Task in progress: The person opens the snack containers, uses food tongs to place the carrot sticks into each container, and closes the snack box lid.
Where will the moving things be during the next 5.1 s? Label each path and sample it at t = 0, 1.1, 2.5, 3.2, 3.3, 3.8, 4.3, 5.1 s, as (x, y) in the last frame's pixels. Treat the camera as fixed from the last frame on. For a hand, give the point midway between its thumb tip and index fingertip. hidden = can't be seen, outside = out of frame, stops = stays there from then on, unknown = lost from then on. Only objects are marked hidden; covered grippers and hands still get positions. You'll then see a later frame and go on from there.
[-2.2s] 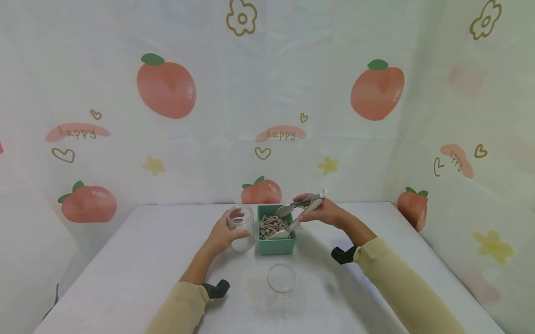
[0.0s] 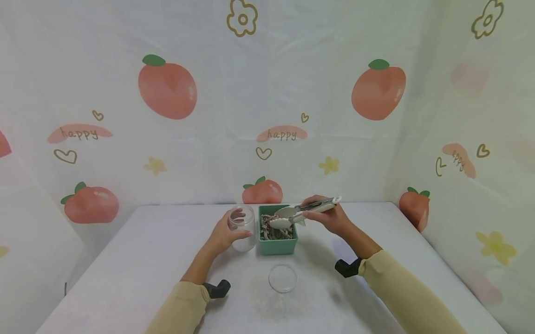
metal food tongs with white tips: (303, 212) (310, 205) (309, 208) (309, 209) (310, 207) (313, 195) (304, 191) (286, 189)
bunch of pale brown snack sticks: hidden (272, 216) (272, 215) (272, 216) (271, 214) (272, 200) (259, 195) (241, 197)
right hand: (301, 211) (308, 204) (306, 207) (306, 208) (307, 206) (311, 195) (301, 189) (282, 188)

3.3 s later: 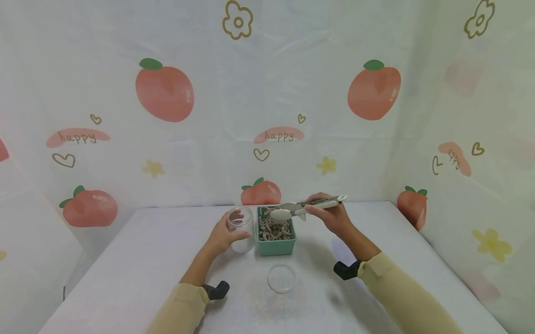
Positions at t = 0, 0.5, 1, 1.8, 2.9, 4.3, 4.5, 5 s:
metal food tongs with white tips: (307, 207) (310, 195) (301, 191) (282, 190) (271, 202) (266, 205) (265, 204) (269, 202)
bunch of pale brown snack sticks: (269, 214) (270, 201) (257, 196) (239, 198) (233, 215) (242, 244) stops
right hand: (304, 206) (308, 195) (298, 189) (279, 188) (268, 200) stops

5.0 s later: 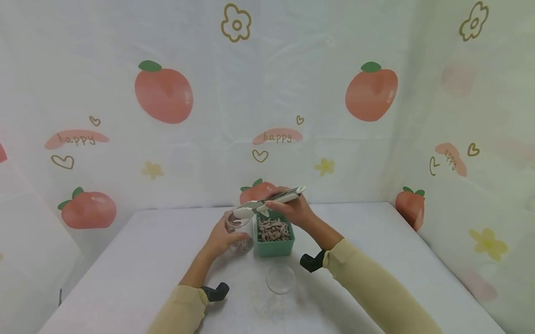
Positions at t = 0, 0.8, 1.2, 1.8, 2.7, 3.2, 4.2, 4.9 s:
metal food tongs with white tips: (267, 202) (285, 199) (296, 202) (304, 211) (301, 212) (300, 215) (295, 214) (299, 208)
right hand: (264, 202) (282, 198) (292, 202) (302, 208) (298, 210) (295, 213) (291, 215) (295, 207)

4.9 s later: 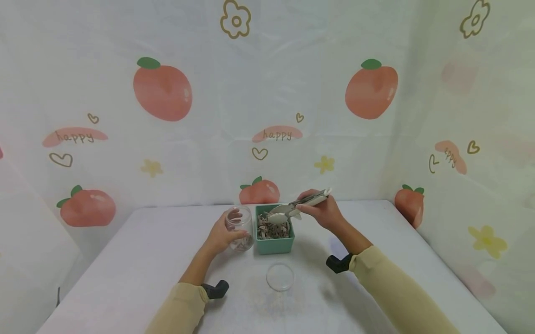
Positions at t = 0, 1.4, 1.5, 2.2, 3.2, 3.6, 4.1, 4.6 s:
metal food tongs with white tips: (299, 206) (272, 193) (270, 195) (277, 193) (298, 203) (295, 211) stops
bunch of pale brown snack sticks: (270, 219) (234, 201) (233, 203) (240, 241) hidden hidden hidden hidden
right hand: (295, 205) (269, 191) (268, 193) (276, 191) (297, 201) (293, 209) stops

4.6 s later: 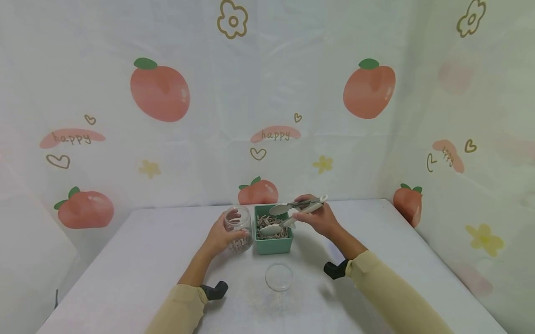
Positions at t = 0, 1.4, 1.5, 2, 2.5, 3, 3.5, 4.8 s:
metal food tongs with white tips: (293, 212) (292, 211) (294, 209) (297, 207) (303, 201) (302, 195) (286, 190) (274, 198)
bunch of pale brown snack sticks: hidden (266, 224) (267, 223) (268, 219) (268, 210) (263, 201) (244, 196) (235, 210)
right hand: (292, 210) (290, 209) (291, 209) (295, 204) (301, 199) (300, 191) (284, 185) (271, 196)

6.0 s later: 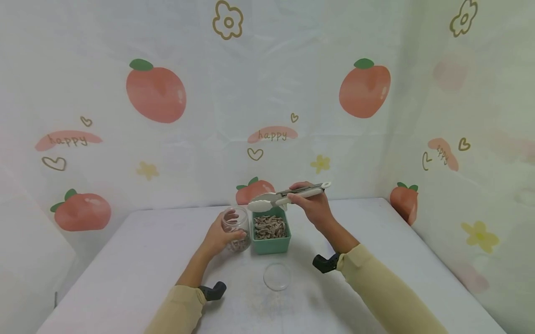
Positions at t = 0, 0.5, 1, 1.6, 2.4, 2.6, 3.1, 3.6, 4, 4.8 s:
metal food tongs with white tips: (288, 196) (296, 206) (296, 213) (291, 216) (288, 215) (287, 215) stops
right hand: (286, 193) (295, 205) (296, 213) (287, 215) (284, 216) (283, 216) (282, 214) (280, 213) stops

